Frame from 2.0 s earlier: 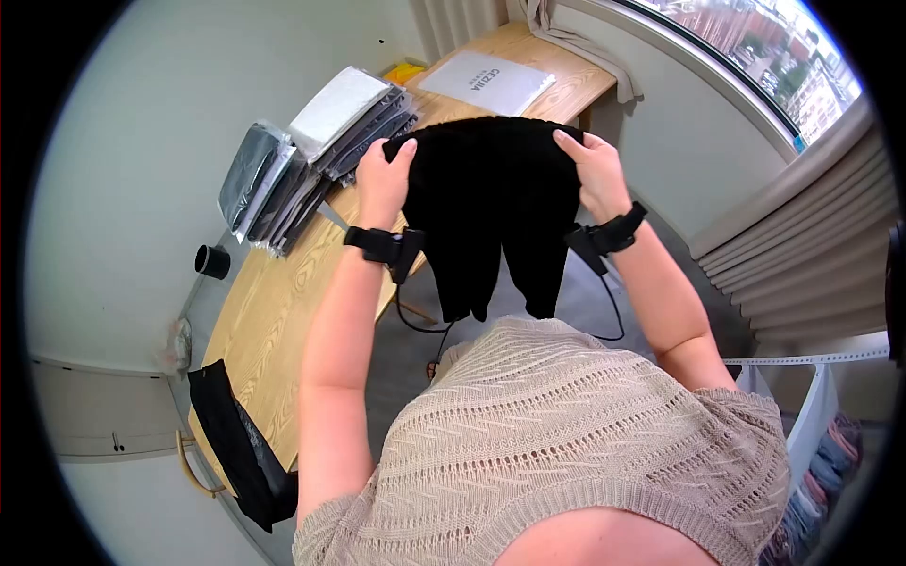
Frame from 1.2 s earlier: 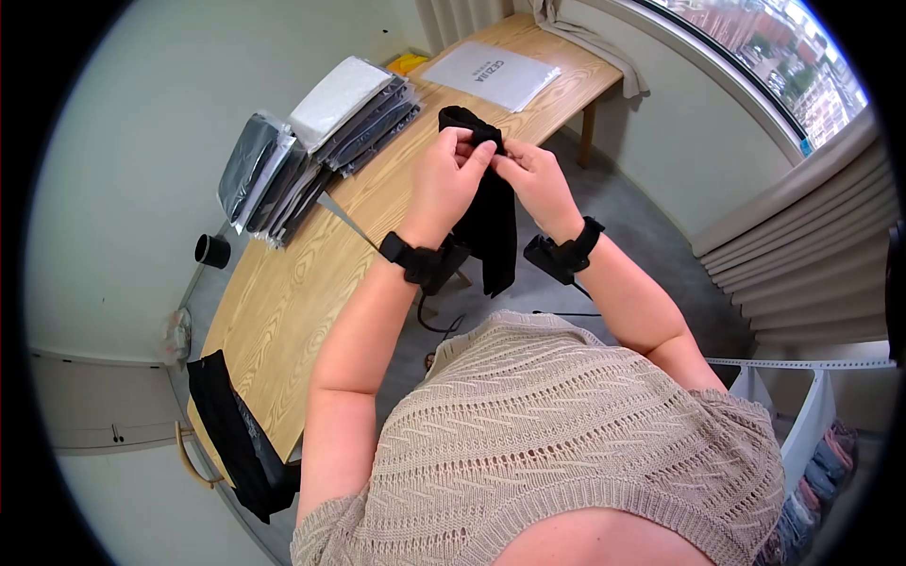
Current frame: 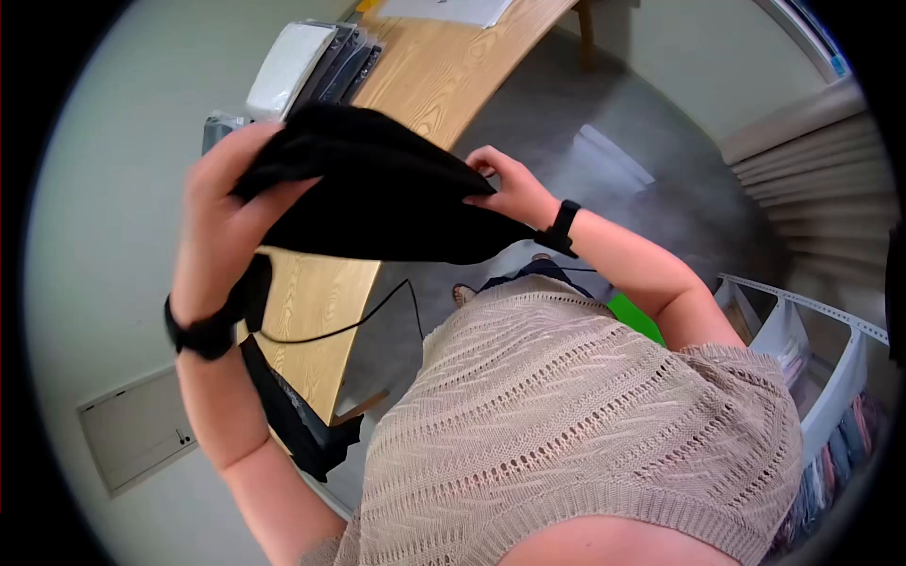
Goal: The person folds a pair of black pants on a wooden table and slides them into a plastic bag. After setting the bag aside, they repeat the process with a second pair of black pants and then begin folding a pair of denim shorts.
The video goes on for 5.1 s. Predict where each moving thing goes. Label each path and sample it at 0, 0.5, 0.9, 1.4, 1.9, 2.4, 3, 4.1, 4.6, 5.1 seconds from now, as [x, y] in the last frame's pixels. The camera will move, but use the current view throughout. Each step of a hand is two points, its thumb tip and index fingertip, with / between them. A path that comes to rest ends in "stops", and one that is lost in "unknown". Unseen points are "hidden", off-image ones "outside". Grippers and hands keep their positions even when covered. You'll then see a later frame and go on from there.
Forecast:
black pants: [379, 191] [258, 280] [278, 317] [299, 350] [340, 263] [342, 246] [369, 223] [326, 239] [321, 263] [320, 265]
right hand: [468, 193]/[468, 166] [486, 224]/[478, 213] [507, 239]/[499, 229] [532, 202]/[539, 198] [504, 49]/[501, 42] [411, 70]/[412, 62] [439, 73]/[458, 71] [350, 168]/[347, 169] [340, 309]/[333, 310] [344, 306]/[341, 310]

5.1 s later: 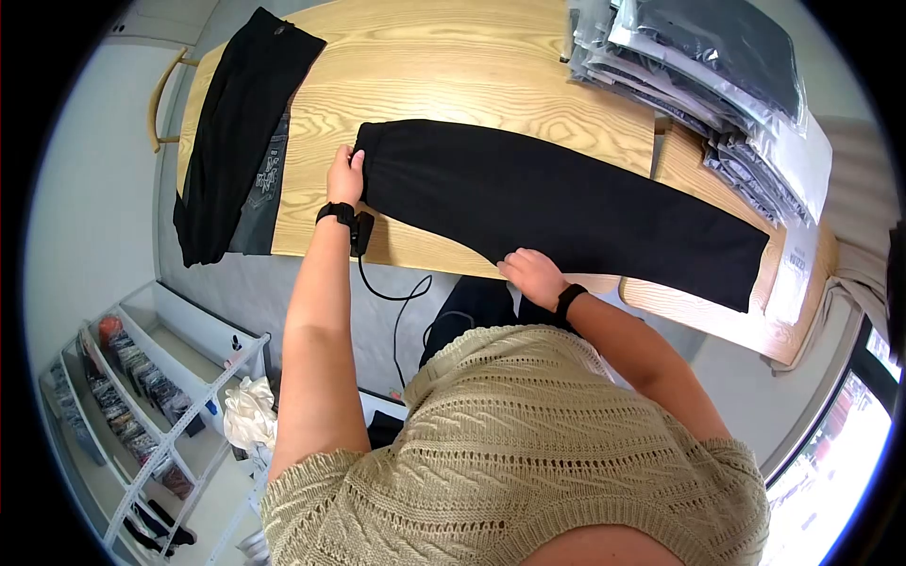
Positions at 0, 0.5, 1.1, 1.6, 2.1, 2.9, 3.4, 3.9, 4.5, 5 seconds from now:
black pants: [552, 202] [564, 210] [582, 217] [581, 215] [578, 209] [585, 211] [617, 224] [638, 230] [644, 232] [579, 209]
left hand: [360, 146]/[352, 148] [484, 259]/[502, 248] [501, 263]/[511, 252] [492, 249]/[495, 238] [504, 213]/[491, 218] [513, 208]/[506, 206] [526, 226]/[525, 218] [529, 224]/[526, 219] [523, 217]/[520, 215] [523, 202]/[528, 219]
right hand: [512, 273]/[502, 267] [554, 278]/[550, 268] [592, 271]/[584, 253] [614, 268]/[613, 256] [627, 236]/[626, 235] [561, 228]/[569, 234] [655, 231]/[656, 233] [747, 270]/[758, 277] [752, 265]/[755, 269] [718, 208]/[722, 206]

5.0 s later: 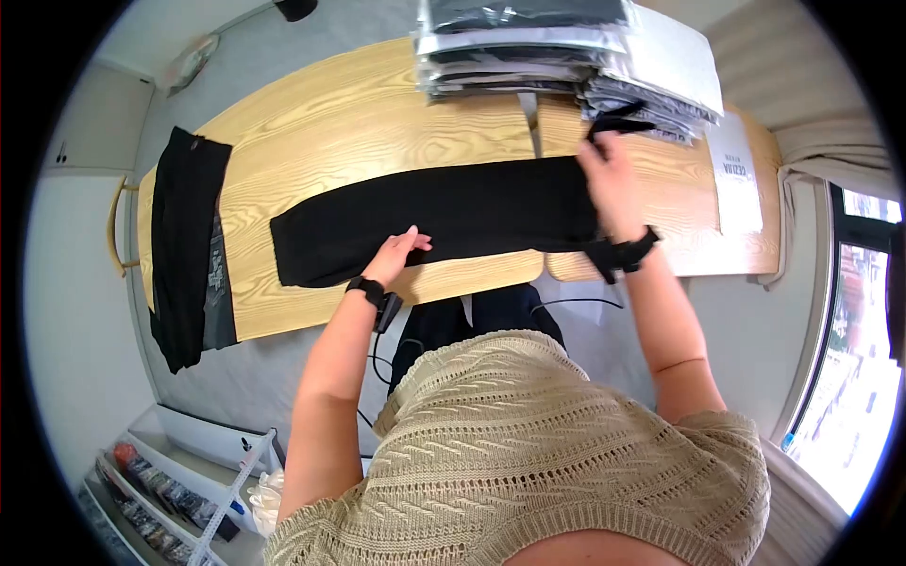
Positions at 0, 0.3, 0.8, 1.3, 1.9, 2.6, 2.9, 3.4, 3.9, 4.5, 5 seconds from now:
black pants: [460, 209] [436, 208] [438, 214] [424, 213] [393, 229] [391, 230] [397, 228] [397, 233] [396, 230] [404, 228] [461, 215]
left hand: [415, 224]/[430, 238] [390, 208]/[406, 225] [402, 211]/[408, 219] [384, 217]/[391, 219] [318, 236]/[324, 237] [291, 250]/[288, 250] [292, 253]/[276, 256] [299, 254]/[287, 264] [304, 257]/[295, 254] [337, 233]/[324, 211] [454, 206]/[438, 185]
right hand: [580, 144]/[587, 140] [414, 233]/[416, 214] [420, 299]/[410, 277] [420, 274]/[436, 266] [424, 278]/[446, 280] [425, 279]/[440, 268] [476, 273]/[470, 269] [488, 231]/[489, 201] [409, 266]/[403, 236] [495, 212]/[488, 209] [520, 186]/[499, 196]

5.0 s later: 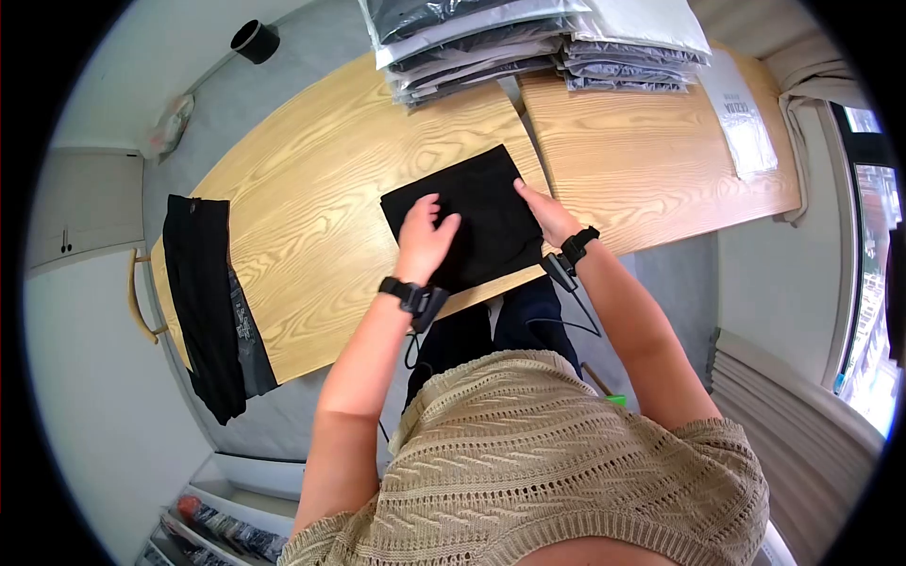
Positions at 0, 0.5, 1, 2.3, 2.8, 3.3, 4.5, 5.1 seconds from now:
black pants: [467, 219] [465, 217] [474, 212] [474, 212] [474, 212] [474, 212] [512, 204] [521, 200]
clear plastic bag: [738, 116] [738, 116] [738, 116] [749, 118] [726, 181] [524, 179] [333, 246] [348, 241]
left hand: [455, 213]/[436, 195] [455, 261]/[455, 227] [467, 259]/[466, 220] [640, 165]/[633, 134] [679, 193]/[690, 178] [476, 240]/[482, 198] [415, 279]/[413, 269] [496, 224]/[470, 205]
right hand: [519, 176]/[501, 190] [509, 203]/[521, 178] [636, 166]/[635, 158] [737, 151]/[737, 152] [692, 233]/[690, 226] [616, 171]/[609, 185] [551, 187]/[545, 180] [567, 202]/[556, 150]

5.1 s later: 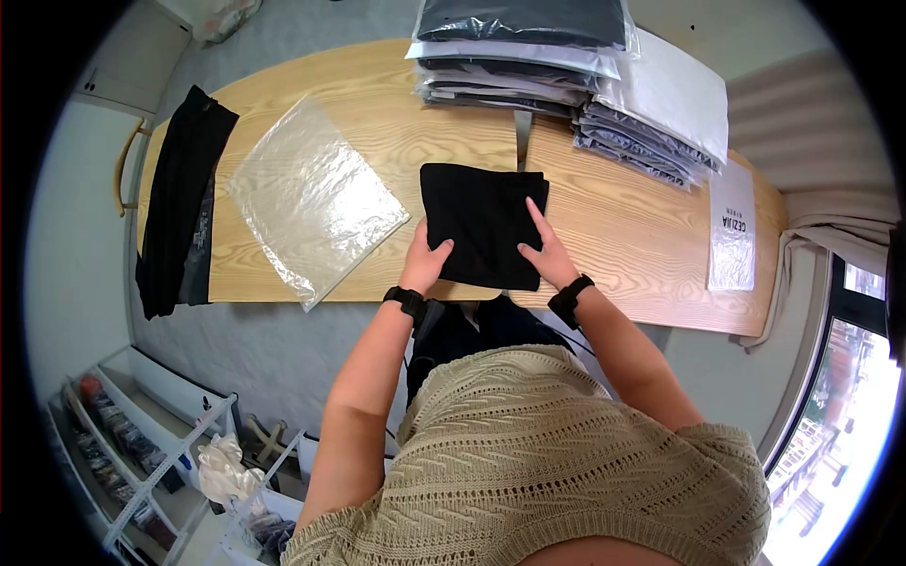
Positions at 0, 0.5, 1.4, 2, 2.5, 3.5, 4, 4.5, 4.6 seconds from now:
black pants: [483, 225] [501, 215] [486, 232] [460, 238] [462, 241] [463, 247] [393, 265] [400, 265] [405, 260]
left hand: [451, 237]/[436, 211] [517, 257]/[515, 217] [323, 291]/[321, 285] [334, 283]/[332, 281] [333, 275]/[329, 275] [348, 288]/[356, 269] [344, 288]/[350, 247] [347, 280]/[340, 232] [346, 278]/[343, 231]
right hand: [521, 243]/[531, 193] [529, 209]/[513, 210] [492, 237]/[494, 217] [466, 244]/[471, 224] [470, 247]/[475, 225] [478, 259]/[479, 230] [424, 291]/[414, 264] [424, 275]/[412, 252] [426, 270]/[415, 245]

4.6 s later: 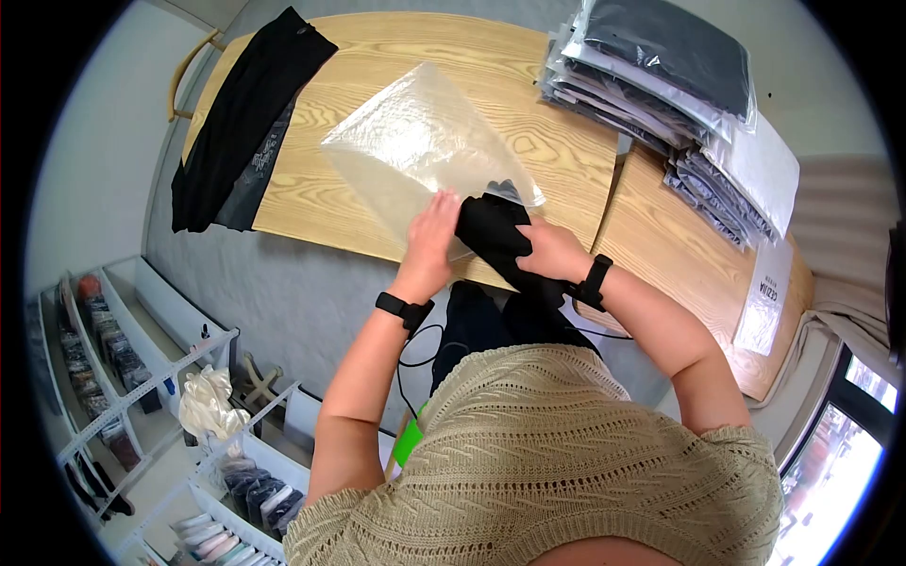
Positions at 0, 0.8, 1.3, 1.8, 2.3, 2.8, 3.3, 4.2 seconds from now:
black pants: [505, 242] [470, 161] [455, 188] [468, 196] [455, 178] [421, 133] [416, 128] [442, 173]
clear plastic bag: [429, 158] [456, 148] [448, 156] [450, 171] [448, 167] [438, 157] [441, 161] [461, 212]
left hand: [440, 243]/[458, 195] [478, 266]/[510, 236] [469, 265]/[489, 237] [492, 284]/[500, 253] [491, 290]/[499, 259] [489, 290]/[495, 263] [486, 286]/[490, 269] [407, 272]/[406, 286]
right hand: [523, 257]/[516, 231] [475, 198]/[479, 175] [507, 177]/[496, 156] [509, 230]/[510, 228] [489, 201]/[489, 202] [456, 159]/[459, 159] [444, 252]/[434, 239] [551, 249]/[560, 255]

